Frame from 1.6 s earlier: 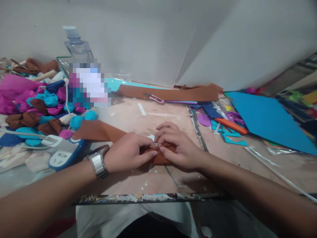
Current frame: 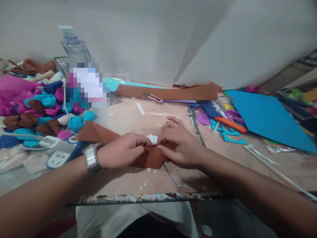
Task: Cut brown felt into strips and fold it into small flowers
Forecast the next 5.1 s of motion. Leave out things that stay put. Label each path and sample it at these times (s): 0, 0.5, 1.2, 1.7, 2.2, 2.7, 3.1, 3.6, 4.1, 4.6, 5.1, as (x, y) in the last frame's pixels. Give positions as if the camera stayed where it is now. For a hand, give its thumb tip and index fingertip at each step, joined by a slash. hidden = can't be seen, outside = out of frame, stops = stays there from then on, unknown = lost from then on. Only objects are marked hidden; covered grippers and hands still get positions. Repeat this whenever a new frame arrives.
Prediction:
brown felt strip: (142, 158) (142, 160) (142, 162) (141, 162) (141, 164) (141, 166) (141, 168) (143, 160) (145, 155) (145, 151) (146, 152)
left hand: (143, 149)/(154, 153) (149, 152)/(151, 156) (154, 151)/(150, 155) (144, 153)/(148, 157) (158, 148)/(149, 156) (156, 150)/(153, 158) (156, 151)/(150, 160) (149, 146)/(139, 154) (145, 142)/(140, 150) (144, 136)/(145, 139) (146, 134)/(145, 142)
right hand: (160, 146)/(159, 147) (161, 145)/(155, 147) (160, 145)/(154, 148) (160, 145)/(154, 149) (159, 145)/(155, 146) (158, 147)/(154, 148) (158, 149)/(157, 151) (163, 142)/(163, 145) (167, 136)/(168, 139) stops

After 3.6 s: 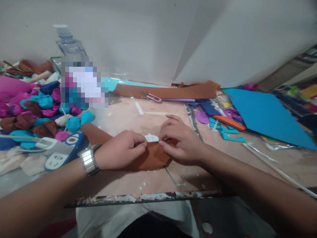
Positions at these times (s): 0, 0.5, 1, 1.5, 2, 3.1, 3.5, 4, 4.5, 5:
brown felt strip: (142, 160) (144, 155) (144, 151) (144, 152) (144, 154) (143, 157) (142, 153) (139, 165) stops
left hand: (147, 146)/(138, 154) (144, 142)/(139, 150) (143, 135)/(144, 138) (145, 134)/(144, 141) (142, 141)/(143, 148) (141, 143)/(139, 150) (138, 138)/(136, 147) (151, 147)/(145, 155) (154, 151)/(149, 159) (151, 151)/(148, 157)
right hand: (161, 142)/(162, 144) (165, 136)/(167, 138) (166, 132)/(168, 135) (165, 133)/(166, 136) (164, 135)/(165, 138) (163, 138)/(164, 140) (166, 133)/(167, 136) (159, 145)/(159, 146) (156, 148)/(153, 149) (158, 149)/(154, 151)

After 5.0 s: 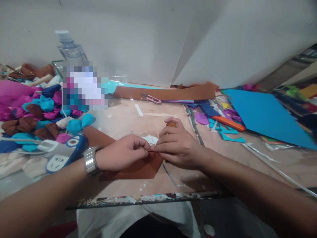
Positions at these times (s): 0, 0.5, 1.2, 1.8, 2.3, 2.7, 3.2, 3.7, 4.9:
brown felt strip: (139, 168) (137, 167) (138, 169) (137, 169) (137, 170) (137, 172) (136, 174) (138, 174) (139, 174)
left hand: (150, 152)/(148, 158) (155, 148)/(148, 157) (152, 156)/(149, 158) (156, 153)/(150, 159) (156, 149)/(148, 158) (154, 150)/(148, 159) (152, 151)/(148, 159) (151, 151)/(146, 156) (154, 156)/(152, 161)

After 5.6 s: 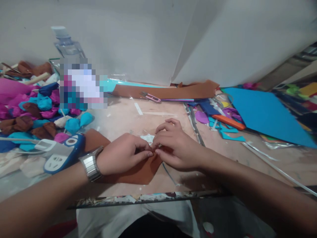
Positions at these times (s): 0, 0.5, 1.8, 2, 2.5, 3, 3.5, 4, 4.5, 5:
brown felt strip: (137, 173) (137, 169) (137, 170) (138, 172) (142, 162) (140, 167) (139, 166) (138, 165) (137, 167) (137, 168)
left hand: (153, 153)/(148, 160) (154, 150)/(149, 157) (153, 151)/(148, 157) (153, 152)/(145, 159) (142, 143)/(137, 152) (153, 149)/(147, 157) (153, 147)/(148, 156) (154, 143)/(147, 154) (155, 146)/(149, 155) (154, 147)/(149, 155)
right hand: (158, 149)/(155, 151) (156, 146)/(154, 148) (156, 145)/(155, 148) (156, 146)/(155, 150) (160, 141)/(161, 144) (157, 143)/(157, 146) (158, 144)/(153, 145) (157, 144)/(154, 145) (157, 144)/(155, 147) (156, 145)/(155, 148)

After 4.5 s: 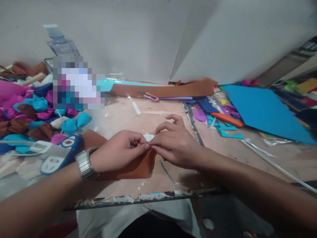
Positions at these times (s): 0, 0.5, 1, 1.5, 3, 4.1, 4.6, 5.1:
left hand: (153, 146)/(147, 154) (152, 147)/(147, 154) (152, 151)/(146, 157) (150, 151)/(147, 157) (143, 143)/(142, 153) (151, 149)/(148, 154) (149, 148)/(148, 153) (149, 146)/(146, 154)

